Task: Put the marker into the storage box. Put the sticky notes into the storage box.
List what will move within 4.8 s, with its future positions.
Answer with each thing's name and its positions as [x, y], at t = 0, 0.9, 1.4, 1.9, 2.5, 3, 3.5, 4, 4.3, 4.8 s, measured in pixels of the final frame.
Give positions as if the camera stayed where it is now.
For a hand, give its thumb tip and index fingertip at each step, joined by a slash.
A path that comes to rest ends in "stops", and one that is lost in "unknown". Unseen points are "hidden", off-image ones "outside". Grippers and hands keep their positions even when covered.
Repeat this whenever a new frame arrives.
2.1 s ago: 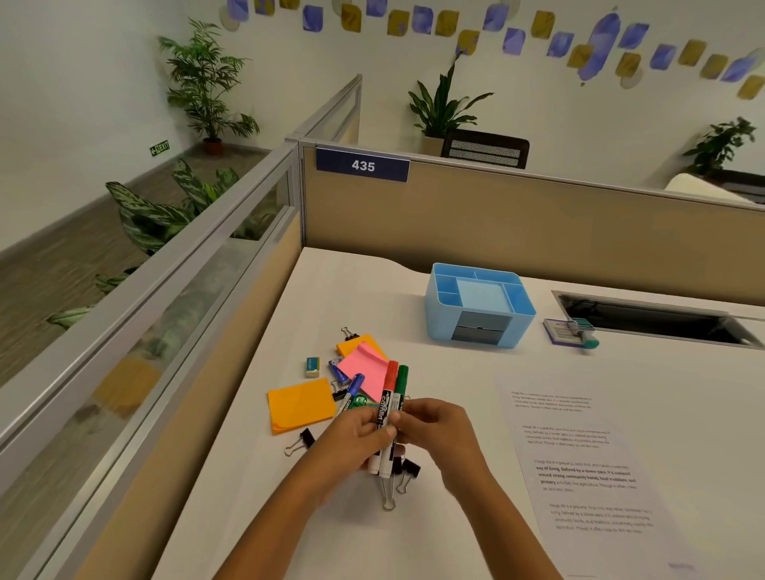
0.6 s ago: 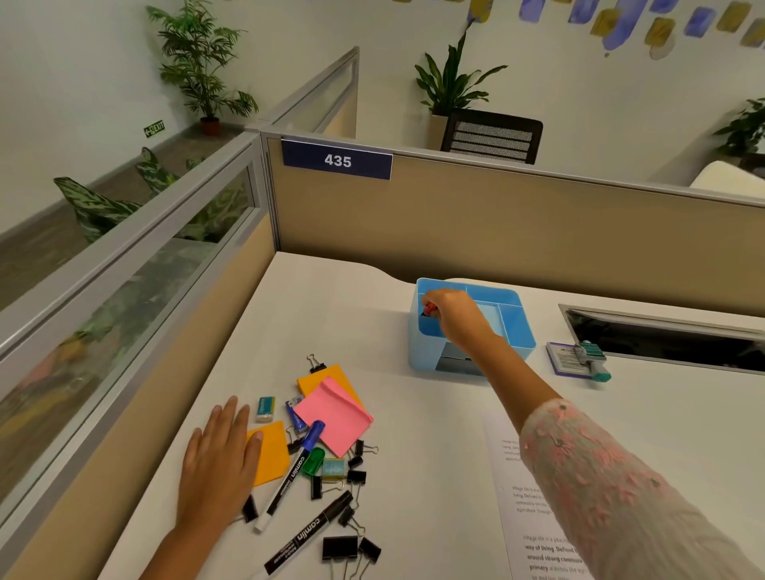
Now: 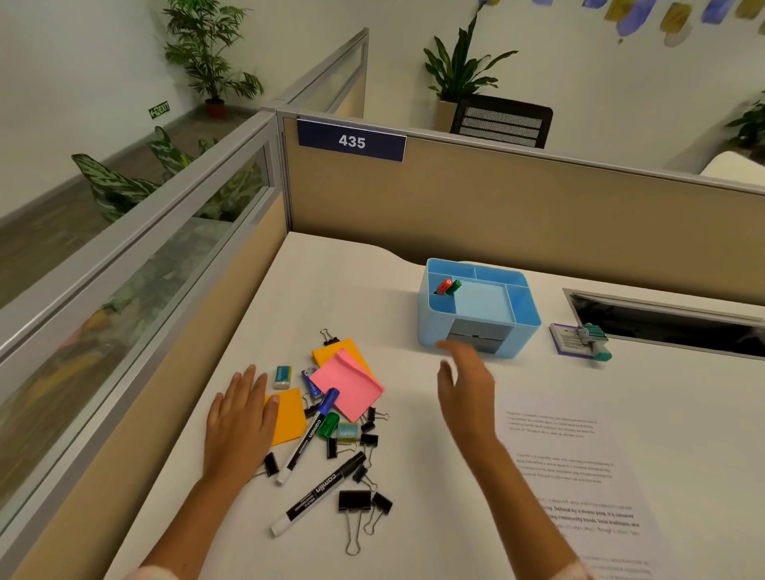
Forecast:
blue marker: [310, 434] [321, 437] [331, 482] [367, 497] [430, 364] [453, 295] [442, 304] stops
black marker: [318, 493] [318, 493] [321, 497] [374, 504] [427, 375] [459, 299] [457, 303] stops
orange sticky note pad: [287, 416] [287, 416] [287, 416] [287, 416] [287, 416] [287, 416] [287, 416] [287, 416] [270, 423] [311, 429]
left hand: [273, 398]/[264, 380] [316, 445]/[314, 449] [336, 493]/[316, 501] [383, 514]/[387, 479] [333, 420]/[314, 409] [259, 425]/[245, 398] [263, 420]/[247, 401] [251, 412]/[241, 394] [255, 434]/[241, 403] [280, 404]/[282, 403]
right hand: [443, 364]/[438, 344] [432, 461]/[422, 443] [434, 463]/[423, 447] [388, 473]/[380, 434] [446, 359]/[440, 345] [461, 290]/[455, 284] [444, 309]/[439, 300] [435, 406]/[428, 392] [431, 478]/[423, 463] [409, 447]/[414, 426]

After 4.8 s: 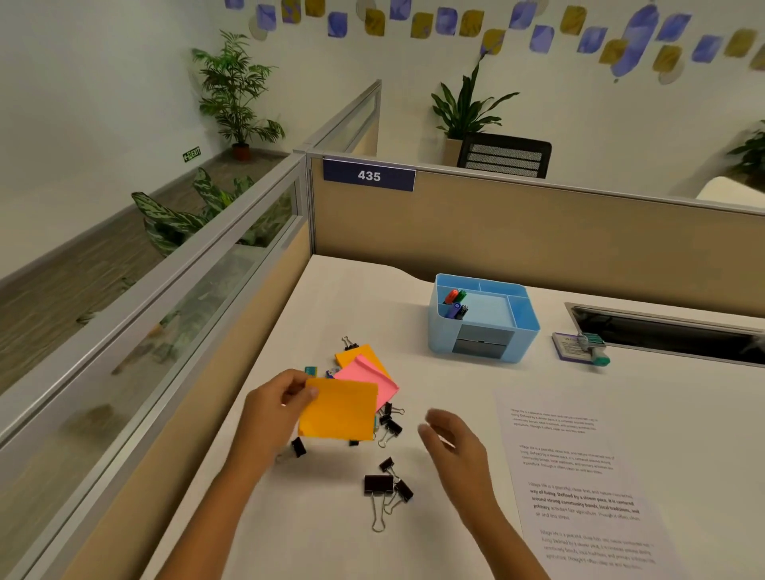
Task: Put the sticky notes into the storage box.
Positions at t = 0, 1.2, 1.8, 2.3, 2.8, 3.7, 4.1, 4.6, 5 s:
orange sticky note pad: [338, 409] [343, 402] [332, 398] [365, 424] [416, 453] [423, 456] [415, 546] hidden hidden
pink sticky note pad: [369, 378] [359, 373] [386, 353] [388, 400] [418, 405] [415, 482] [415, 553] [428, 467] [447, 401]
left hand: [312, 388]/[314, 386] [336, 440]/[329, 405] [329, 439]/[322, 409] [383, 419]/[360, 385] [413, 434]/[405, 402] [378, 474]/[384, 471] [376, 548]/[384, 542] [395, 483]/[398, 506] [390, 434]/[395, 435]
right hand: [422, 427]/[426, 411] [354, 379]/[374, 359] [404, 341]/[405, 346] [424, 391]/[423, 389] [459, 398]/[457, 408] [446, 490]/[442, 480] [440, 557]/[427, 549] [453, 495]/[453, 490] [473, 420]/[477, 416]

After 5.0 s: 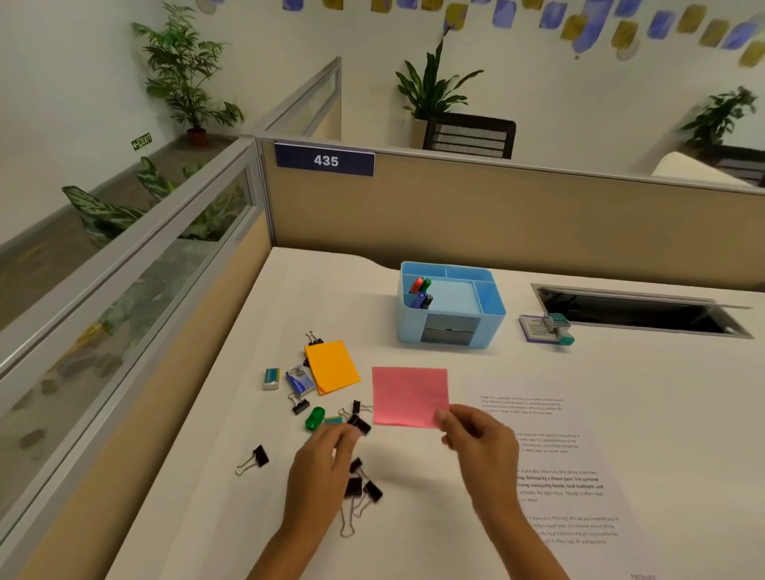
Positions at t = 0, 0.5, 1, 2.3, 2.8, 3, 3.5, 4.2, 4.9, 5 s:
pink sticky note pad: [410, 397] [508, 270] [488, 297] stops
orange sticky note pad: [332, 366] [332, 366] [332, 366] [336, 369] [364, 345] [388, 352] [398, 360] [515, 264] [490, 297] [483, 296]
left hand: [354, 435]/[360, 435] [334, 415]/[335, 420] [336, 409]/[341, 413] [322, 348]/[307, 346] [334, 333]/[328, 338] [354, 362]/[350, 361] [365, 379]/[364, 385] [337, 408]/[337, 419] [338, 409]/[338, 426] [335, 408]/[336, 426]
right hand: [438, 414]/[442, 409] [531, 283]/[531, 285] [488, 305]/[502, 302] [415, 422]/[409, 413] [415, 386]/[412, 387] [407, 368]/[400, 364] [417, 382]/[421, 392] [540, 283]/[542, 278] [500, 303]/[502, 303] [487, 302]/[493, 307]

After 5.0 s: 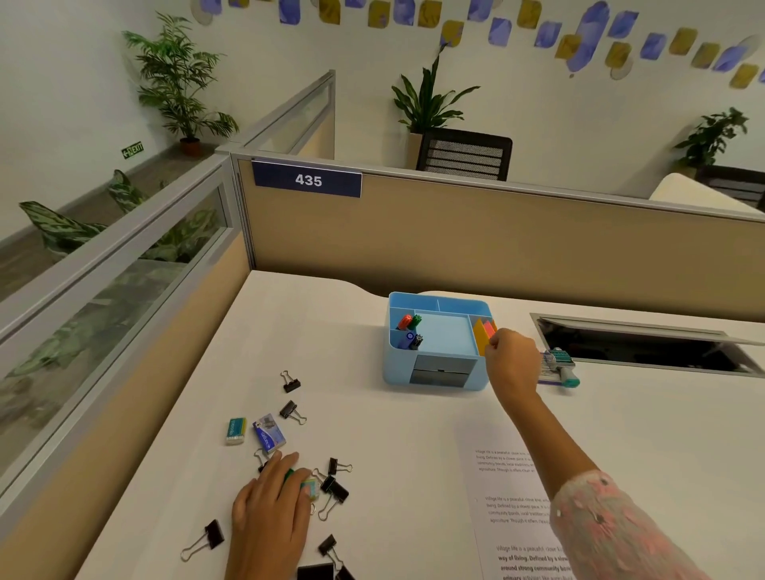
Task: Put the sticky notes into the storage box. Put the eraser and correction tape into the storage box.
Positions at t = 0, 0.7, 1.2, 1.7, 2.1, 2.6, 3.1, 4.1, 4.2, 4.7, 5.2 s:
small blue and white packet: [269, 433] [269, 433] [273, 435] [323, 482] [347, 525] [419, 399] [461, 327] [457, 316] stops
left hand: [305, 476]/[308, 489] [305, 479]/[309, 476] [281, 438]/[269, 398] [345, 490]/[328, 433] [361, 540]/[334, 453] [301, 497]/[304, 471] [295, 498]/[293, 470] [294, 490]/[299, 474] [291, 493]/[292, 469] [287, 488]/[294, 457] [302, 475]/[308, 450]
right hand: [486, 341]/[492, 346] [410, 455]/[405, 445] [402, 511]/[391, 503] [364, 509]/[371, 471] [361, 532]/[357, 503] [422, 405]/[422, 394] [447, 322]/[462, 319] [462, 332]/[463, 323] [444, 361]/[447, 350] [404, 489]/[395, 476] [407, 504]/[397, 493]

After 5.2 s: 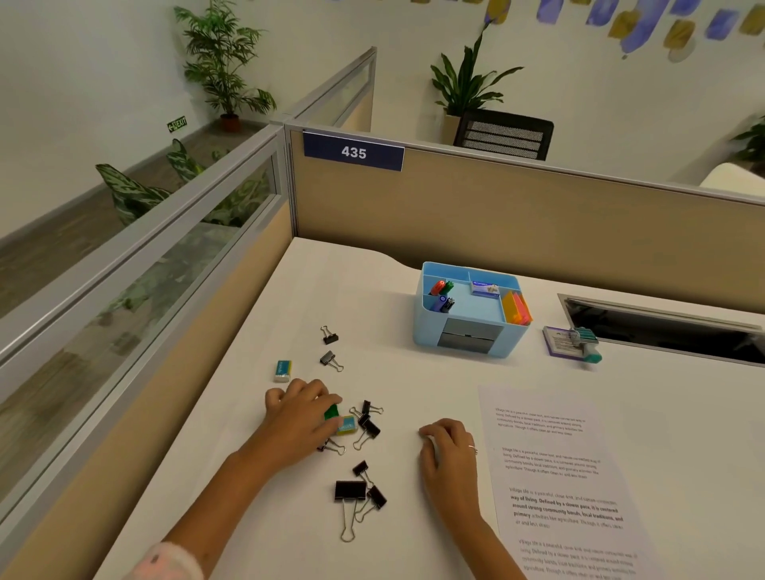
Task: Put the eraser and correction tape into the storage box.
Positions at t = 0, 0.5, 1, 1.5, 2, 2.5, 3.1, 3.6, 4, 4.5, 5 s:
green correction tape: [331, 413] [371, 417] [385, 413] [482, 310] [485, 302] stops
eraser in teal sleeve: [283, 371] [283, 371] [283, 371] [283, 371] [283, 371] [283, 371] [283, 371] [283, 371] [290, 377] [457, 323] [467, 281]
eraser in teal sleeve: [347, 425] [347, 425] [347, 425] [347, 425] [347, 425] [347, 425] [347, 424] [263, 425] [269, 424] [320, 430] [323, 428]
left hand: [340, 412]/[344, 394] [358, 403]/[385, 415] [382, 422]/[388, 402] [333, 421]/[334, 400] [337, 428]/[337, 422] [335, 429]/[335, 425] [354, 435]/[353, 416] [271, 422]/[273, 408] [272, 428]/[272, 415] [337, 443]/[329, 415] [341, 433]/[335, 415]
right hand: [430, 447]/[421, 437] [374, 432]/[376, 407] [383, 424]/[378, 406] [483, 317]/[480, 304] [492, 301]/[485, 299] [499, 294]/[496, 286] [368, 449]/[360, 444] [318, 376]/[310, 363] [292, 382]/[283, 363] [451, 334]/[457, 309] [467, 287]/[465, 275]

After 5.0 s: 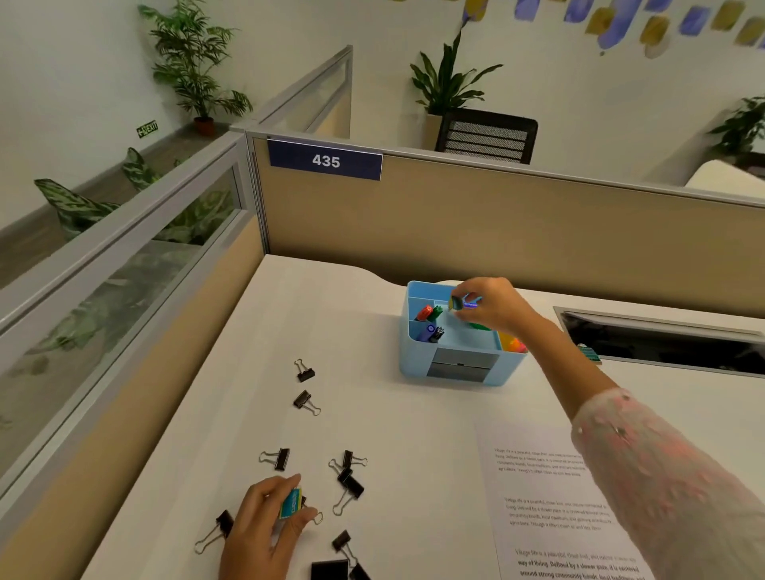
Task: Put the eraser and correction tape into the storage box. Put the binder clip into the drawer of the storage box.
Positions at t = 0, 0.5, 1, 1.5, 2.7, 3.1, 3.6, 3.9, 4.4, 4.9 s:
eraser in teal sleeve: [292, 502] [293, 500] [303, 495] [357, 496] [475, 301] [441, 305] stops
large black binder clip: [329, 570] [329, 570] [329, 570] [329, 570] [329, 570] [329, 570] [329, 570] [329, 570] [329, 570] [332, 528]
left hand: [312, 514]/[308, 478] [314, 511]/[309, 476] [332, 518]/[311, 472] [386, 525]/[372, 465] [304, 500]/[317, 487] [311, 493]/[325, 492] [314, 482]/[324, 493] [308, 493]/[320, 491] [276, 514]/[294, 497] [290, 507]/[271, 469]
right hand: [457, 312]/[454, 297] [457, 313]/[450, 298] [446, 380]/[444, 368] [356, 509]/[359, 489] [469, 314]/[473, 293] [442, 314]/[439, 297] [441, 311]/[439, 297] [453, 301]/[452, 281] [406, 472]/[404, 456] [326, 539]/[344, 483]

